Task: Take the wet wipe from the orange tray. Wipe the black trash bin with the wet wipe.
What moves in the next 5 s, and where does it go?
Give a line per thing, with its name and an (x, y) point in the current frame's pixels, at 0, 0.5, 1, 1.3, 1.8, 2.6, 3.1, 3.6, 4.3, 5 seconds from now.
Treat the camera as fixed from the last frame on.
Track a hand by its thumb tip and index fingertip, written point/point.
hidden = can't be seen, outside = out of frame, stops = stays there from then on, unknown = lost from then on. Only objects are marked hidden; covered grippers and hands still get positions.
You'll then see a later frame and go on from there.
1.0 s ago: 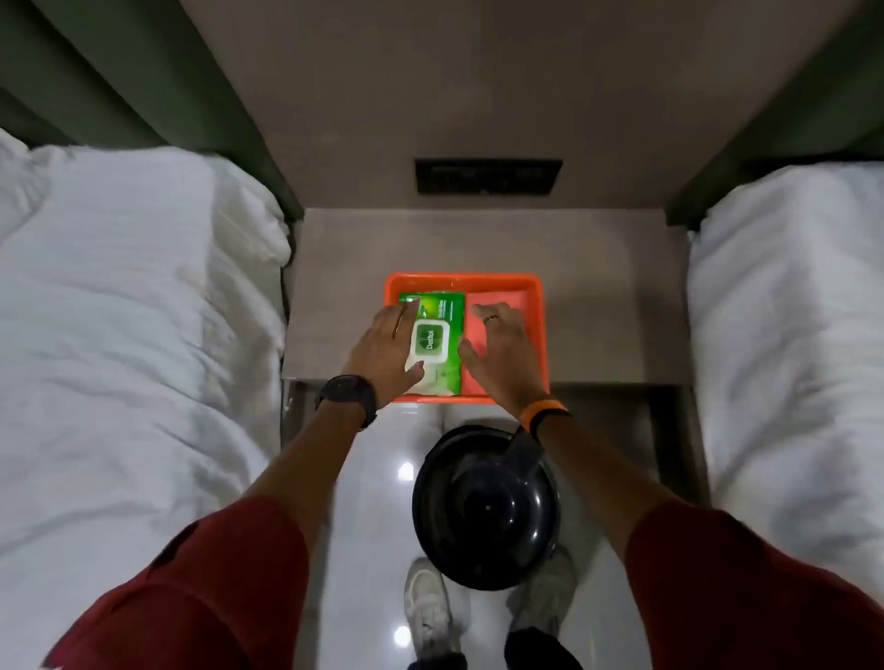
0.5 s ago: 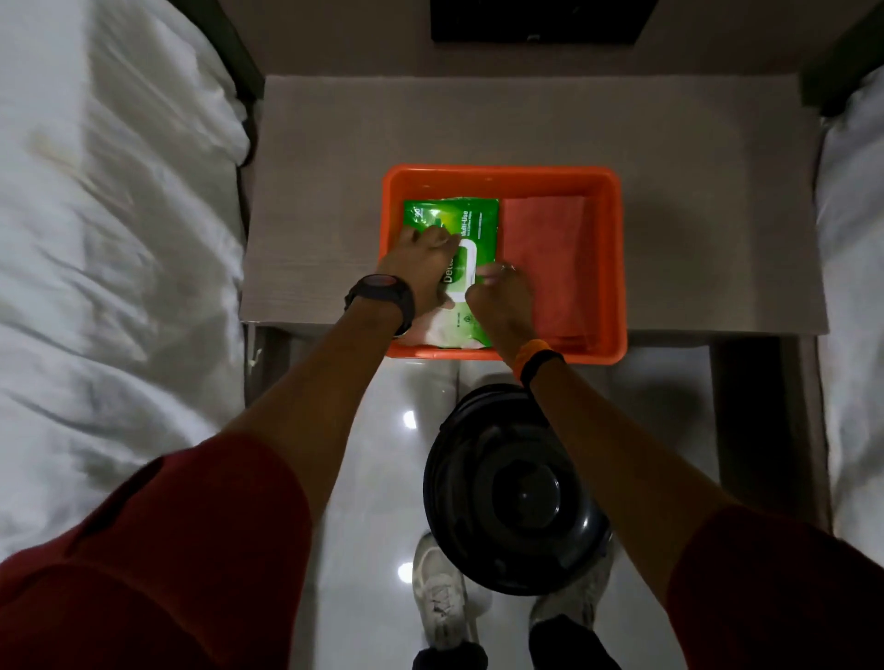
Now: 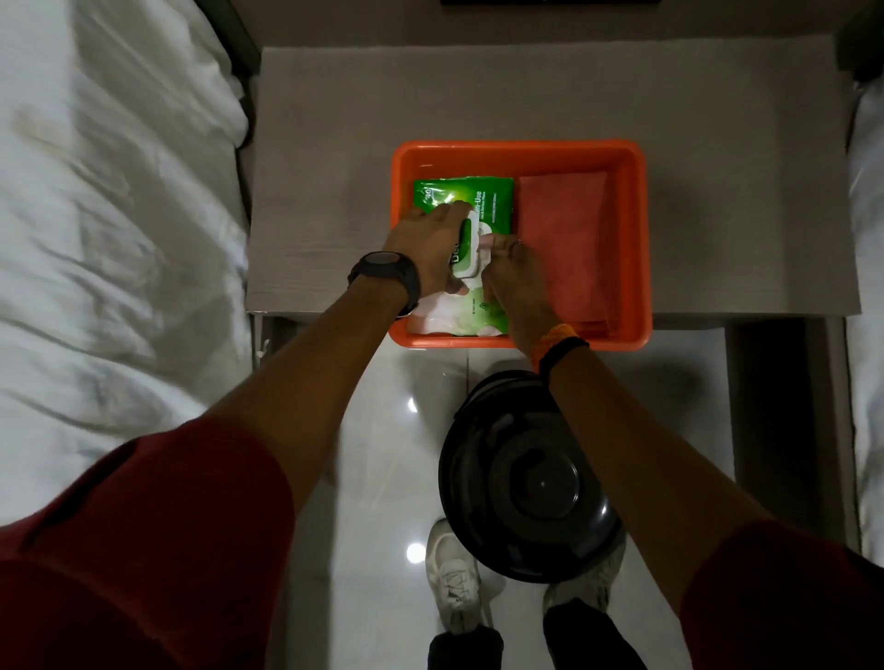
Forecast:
white wet wipe: hidden (466, 235) (599, 312) (604, 394) (607, 447) (720, 483) (636, 486) (627, 467) (625, 505) (626, 494)
black pedal trash bin: (532, 477) (532, 477) (532, 477) (532, 477) (532, 477) (537, 470) (575, 514) (580, 503) (552, 549) (553, 520)
left hand: (461, 294)/(459, 212) (445, 275)/(442, 202) (473, 291)/(469, 266) (622, 346)/(632, 352) (607, 420)/(600, 407) (640, 509)/(632, 471) (594, 562)/(585, 530) (583, 559)/(569, 528) (590, 535)/(574, 514) (619, 499)/(608, 485)
right hand: (499, 277)/(478, 254) (474, 245)/(483, 244) (614, 338)/(614, 307) (657, 382)/(651, 363) (606, 468)/(615, 432) (727, 492)/(739, 493) (619, 521)/(618, 483) (615, 504)/(606, 464) (632, 517)/(607, 490) (622, 520)/(619, 482)

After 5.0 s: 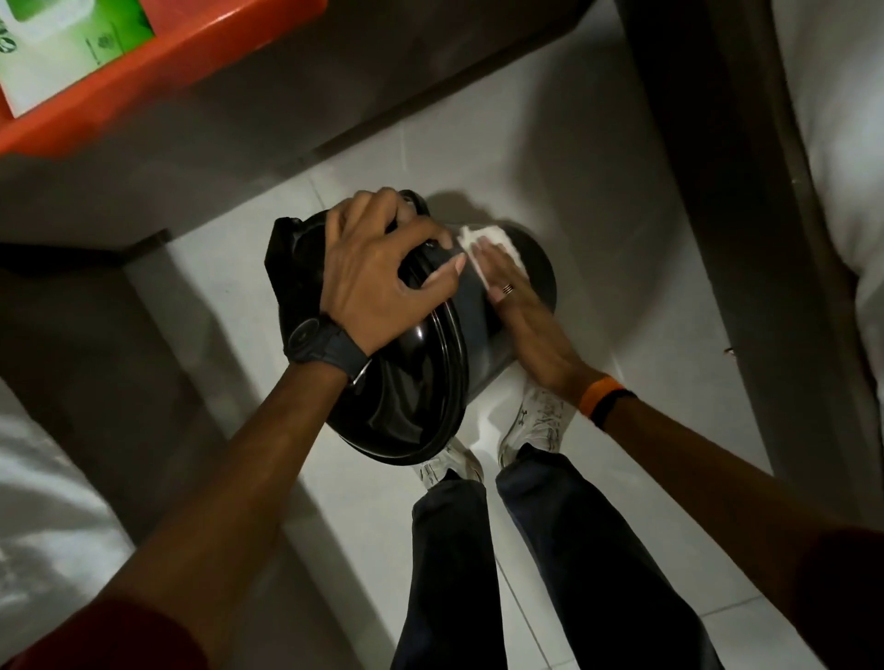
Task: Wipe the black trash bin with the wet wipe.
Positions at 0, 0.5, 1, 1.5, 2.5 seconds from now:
white wet wipe: (492, 253) (524, 242) (521, 243) (502, 233) hidden
black pedal trash bin: (412, 325) (409, 310) (427, 296) (409, 307) (362, 279)
left hand: (453, 254)/(443, 245) (438, 206)/(439, 209) (431, 223)/(389, 255) (415, 180)/(391, 222) (508, 283)/(474, 290)
right hand: (494, 285)/(483, 244) (524, 252)/(521, 231) (501, 285)/(510, 239) (507, 261)/(503, 230) (497, 277)/(482, 278)

